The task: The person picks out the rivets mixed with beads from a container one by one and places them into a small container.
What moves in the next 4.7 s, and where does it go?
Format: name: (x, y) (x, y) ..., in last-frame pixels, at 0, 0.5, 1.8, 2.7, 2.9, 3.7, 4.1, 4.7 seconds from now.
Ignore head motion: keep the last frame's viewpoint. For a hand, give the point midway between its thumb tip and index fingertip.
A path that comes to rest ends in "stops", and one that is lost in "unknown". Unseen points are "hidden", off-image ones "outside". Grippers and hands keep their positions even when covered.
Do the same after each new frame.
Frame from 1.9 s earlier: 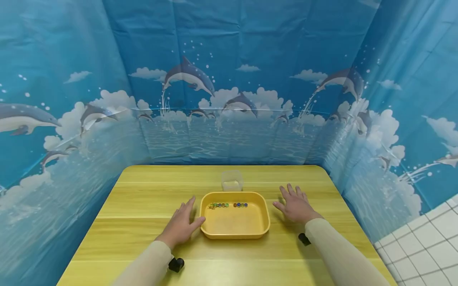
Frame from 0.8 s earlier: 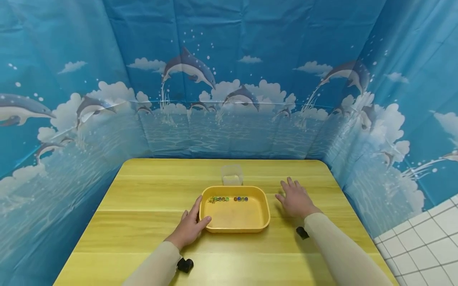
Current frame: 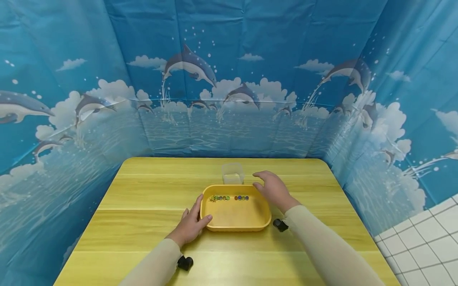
right hand: (260, 180) (244, 185) (234, 198) (233, 201) stops

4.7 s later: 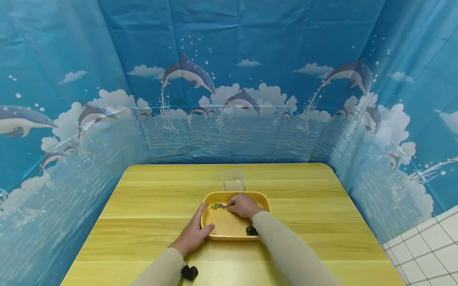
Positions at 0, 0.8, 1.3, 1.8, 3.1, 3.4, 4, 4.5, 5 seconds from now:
small gold rivet: hidden (227, 208) (228, 209) (229, 206) (233, 197) (235, 193) (237, 185) (237, 178) (236, 176)
right hand: (233, 210) (234, 211) (235, 210) (235, 208) (240, 198) (243, 193) (244, 184) (243, 177) (243, 175)

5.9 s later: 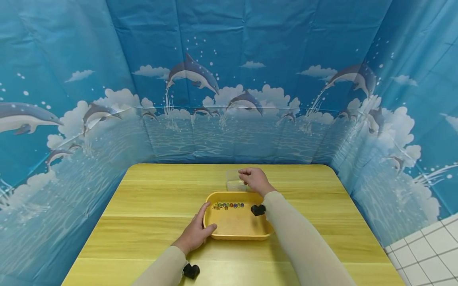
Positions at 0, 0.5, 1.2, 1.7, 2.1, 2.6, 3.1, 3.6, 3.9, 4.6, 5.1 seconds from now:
right hand: (245, 174) (240, 180) (230, 204) (229, 209) (229, 210) (230, 211) stops

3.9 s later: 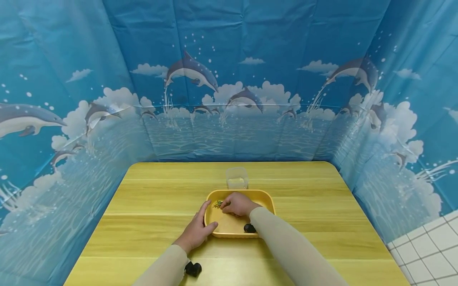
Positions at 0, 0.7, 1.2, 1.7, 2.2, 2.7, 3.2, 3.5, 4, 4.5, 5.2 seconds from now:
small gold rivet: hidden hidden hidden hidden hidden (222, 208) (222, 207) (224, 206) (227, 206) (230, 205) (234, 194)
right hand: (228, 211) (228, 210) (228, 211) (228, 210) (228, 210) (228, 210) (229, 210) (231, 209) (234, 208) (237, 207) (241, 195)

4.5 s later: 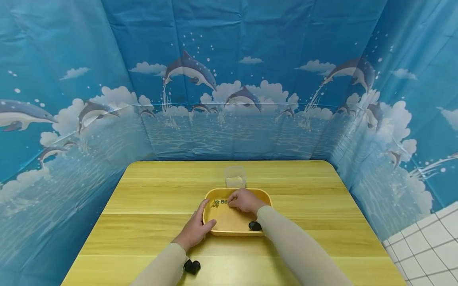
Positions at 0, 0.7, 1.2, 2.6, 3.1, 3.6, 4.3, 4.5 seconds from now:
small gold rivet: (228, 203) (232, 193) (237, 185) (240, 174) stops
right hand: (235, 205) (239, 194) (245, 184) (246, 172) stops

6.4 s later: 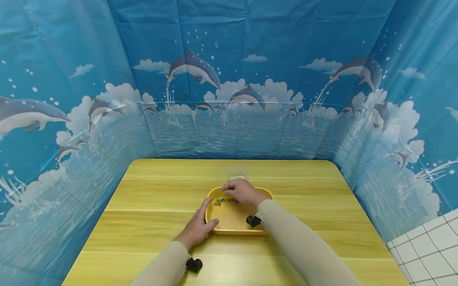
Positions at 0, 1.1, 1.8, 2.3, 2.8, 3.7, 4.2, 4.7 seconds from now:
right hand: (229, 192) (227, 207) (228, 206) (228, 207) (228, 207) (230, 208) (232, 207) (234, 205)

